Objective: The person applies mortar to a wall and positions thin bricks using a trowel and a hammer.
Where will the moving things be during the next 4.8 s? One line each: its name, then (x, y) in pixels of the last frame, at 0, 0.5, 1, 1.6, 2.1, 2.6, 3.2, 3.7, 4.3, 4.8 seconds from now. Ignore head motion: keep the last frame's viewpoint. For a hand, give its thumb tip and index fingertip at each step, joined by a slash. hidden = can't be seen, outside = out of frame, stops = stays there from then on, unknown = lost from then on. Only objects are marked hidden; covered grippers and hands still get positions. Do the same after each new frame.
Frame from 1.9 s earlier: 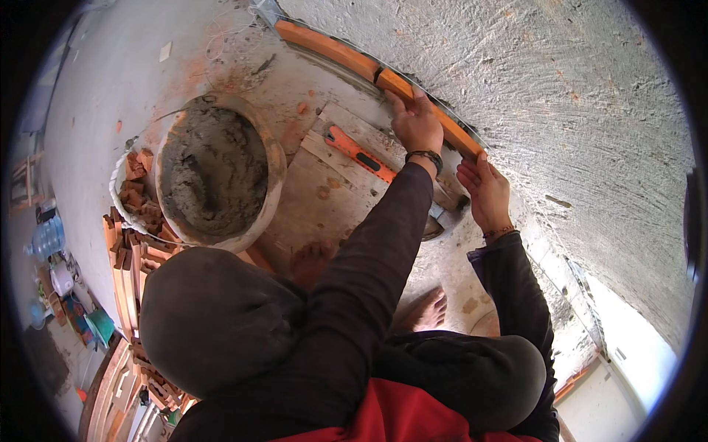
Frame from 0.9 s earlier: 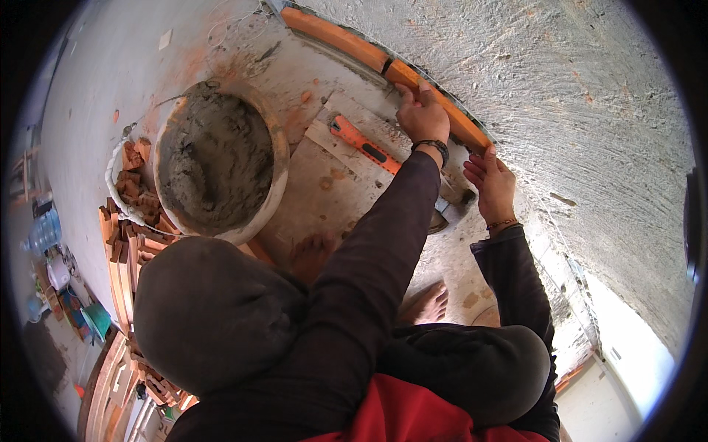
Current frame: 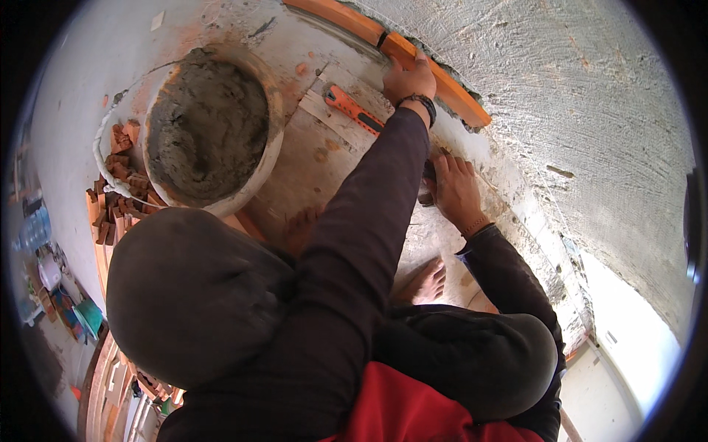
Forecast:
claw hammer with orange handle: (378, 128) (492, 204) (489, 171) (491, 170) (483, 180) (472, 133) (463, 130) (483, 154) (497, 181) (481, 198)
left hand: (419, 56)/(395, 59) (418, 57)/(389, 56) (425, 64)/(399, 61) (424, 63)/(402, 61) (443, 79)/(403, 61) (438, 71)/(433, 76) (448, 75)/(424, 66) (440, 76)/(419, 72) (430, 66)/(393, 58) (432, 66)/(392, 57)
right hand: (428, 181)/(434, 157) (487, 261)/(497, 239) (492, 227)/(501, 194) (496, 224)/(502, 190) (524, 289)/(500, 207) (499, 241)/(496, 165) (491, 227)/(484, 157) (501, 253)/(502, 186) (503, 272)/(509, 213) (492, 282)/(498, 227)

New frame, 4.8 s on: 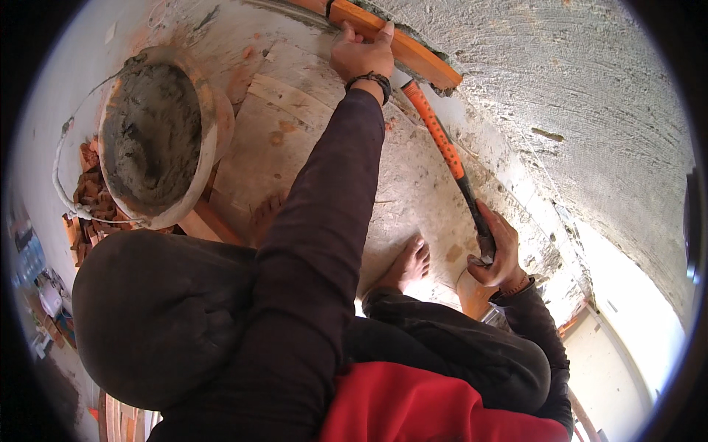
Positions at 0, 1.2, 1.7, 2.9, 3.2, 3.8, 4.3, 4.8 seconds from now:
thin orange brick with mortar on its back: (398, 43) (390, 41) (393, 45) (384, 54) stops
claw hammer with orange handle: (456, 168) (475, 157) (472, 166) (398, 189) stops
left hand: (391, 28)/(347, 25) (387, 30)/(352, 24) (385, 30)/(353, 25) (358, 26)/(323, 20) (356, 26)/(320, 23) stops
right hand: (477, 260)/(480, 199) (483, 255)/(491, 194) (480, 261)/(488, 202) (437, 231)/(432, 208) (443, 119)/(454, 103) (436, 94)/(442, 101) stops

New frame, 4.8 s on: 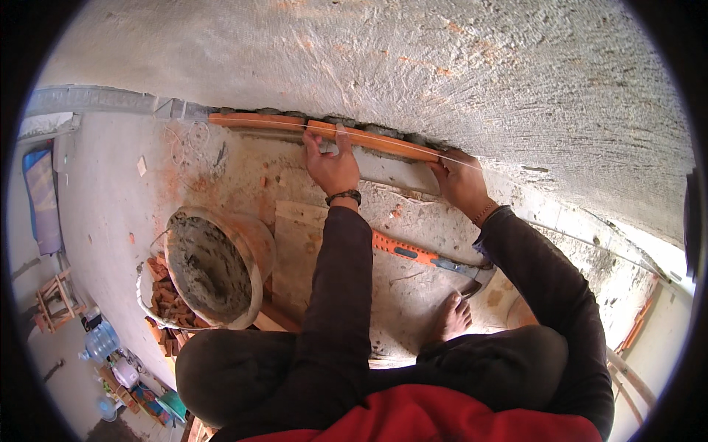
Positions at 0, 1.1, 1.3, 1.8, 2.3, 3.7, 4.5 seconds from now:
thin orange brick with mortar on its back: (374, 141) (374, 139) (375, 143) (364, 164) (358, 204) (128, 123) (79, 261)
metal masonry trowel: hidden hidden hidden hidden hidden (525, 372) (467, 232)
left hand: (342, 128)/(308, 131) (343, 126)/(309, 131) (333, 125)/(312, 131) (310, 153)/(312, 143) (304, 186)/(322, 163) (298, 103)/(301, 78) (70, 364)/(58, 356)
right hand: (431, 166)/(439, 165) (430, 160)/(437, 155) (434, 164)/(437, 157) (430, 205)/(424, 195) (425, 270)/(415, 262) (505, 403)/(513, 400) (515, 269)/(522, 260)

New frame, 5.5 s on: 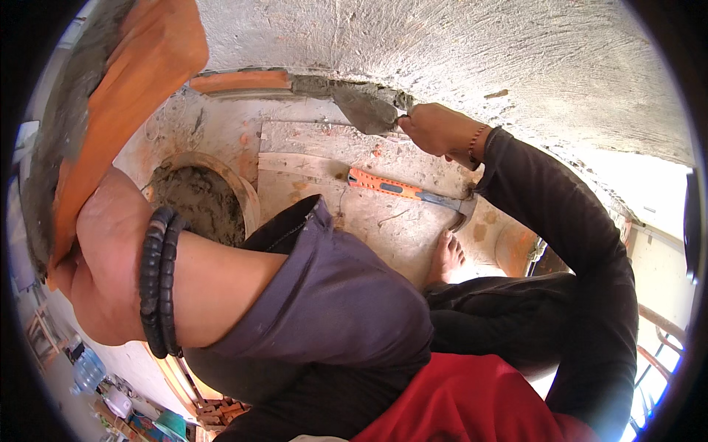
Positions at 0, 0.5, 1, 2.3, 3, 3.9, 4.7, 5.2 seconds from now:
thin orange brick with mortar on its back: (105, 116) (103, 118) (106, 119) (123, 96) (124, 88) (128, 81) (129, 88) (133, 77)
metal masonry trowel: (373, 112) (370, 112) (357, 110) (412, 122) (423, 127) (421, 113) (408, 104) (406, 94)
left hand: (40, 220)/(33, 193) (46, 232)/(44, 196) (45, 228)/(37, 195) (58, 205)/(45, 200) (58, 199)/(42, 187) (56, 193)/(46, 161) (55, 200)/(45, 181) (62, 185)/(47, 177)
right hand: (400, 122)/(425, 140) (395, 118)/(422, 139) (384, 120)/(397, 134) (443, 140)/(457, 146) (457, 143)/(472, 151) (470, 131)/(473, 128) (449, 137)/(453, 128) (450, 132)/(453, 124)

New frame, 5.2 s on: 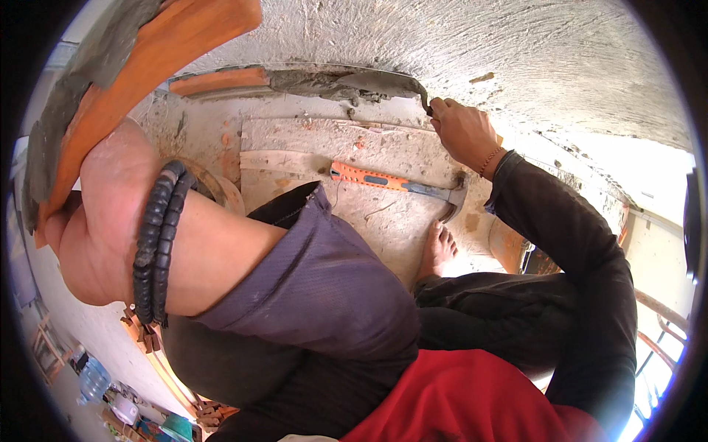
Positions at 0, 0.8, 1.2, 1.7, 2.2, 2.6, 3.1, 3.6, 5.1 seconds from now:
thin orange brick with mortar on its back: (108, 86) (104, 107) (96, 128) (98, 133) (98, 140) (152, 15) outside outside (291, 105)
metal masonry trowel: (389, 85) (354, 91) (328, 86) (312, 83) (357, 108) (598, 187) (596, 285) (568, 258) hidden
left hand: (47, 195)/(34, 189) (41, 225)/(32, 187) (40, 242)/(38, 205) (43, 234)/(33, 205) (48, 224)/(34, 209) (62, 285)/(47, 266) (99, 103)/(106, 50) (129, 13)/outside (237, 123)/(247, 94)
right hand: (436, 122)/(439, 114) (396, 123)/(402, 113) (371, 113)/(376, 102) (353, 109)/(359, 97) (424, 139)/(432, 131) (630, 238)/(630, 240) (604, 317)/(609, 320) (586, 283)/(589, 284) (368, 123)/(366, 140)

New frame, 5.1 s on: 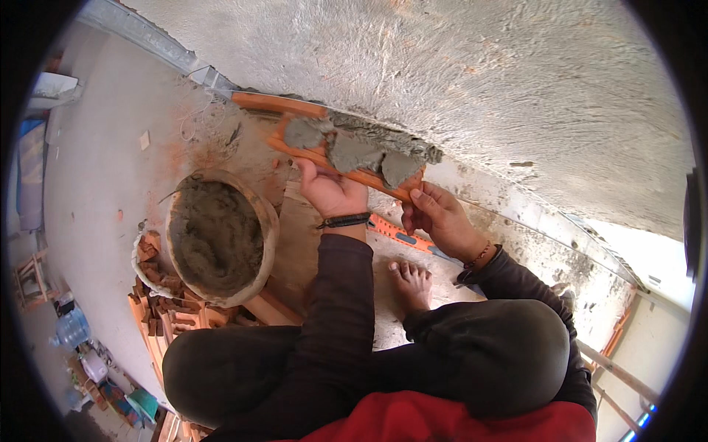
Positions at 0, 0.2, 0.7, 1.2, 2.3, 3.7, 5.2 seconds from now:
thin orange brick with mortar on its back: (348, 155) (359, 161) (376, 153) (381, 151) (389, 144) (386, 139) (384, 140)
left hand: (293, 155)/(309, 130) (312, 164)/(325, 147) (341, 155)/(346, 150) (355, 143)/(347, 139) (359, 138)/(337, 138) (357, 128)/(330, 125) (352, 129)/(328, 126)
right hand: (414, 191)/(408, 204) (414, 188)/(406, 200) (431, 172)/(421, 181) (436, 161)/(434, 174) (446, 154)/(438, 173) stops

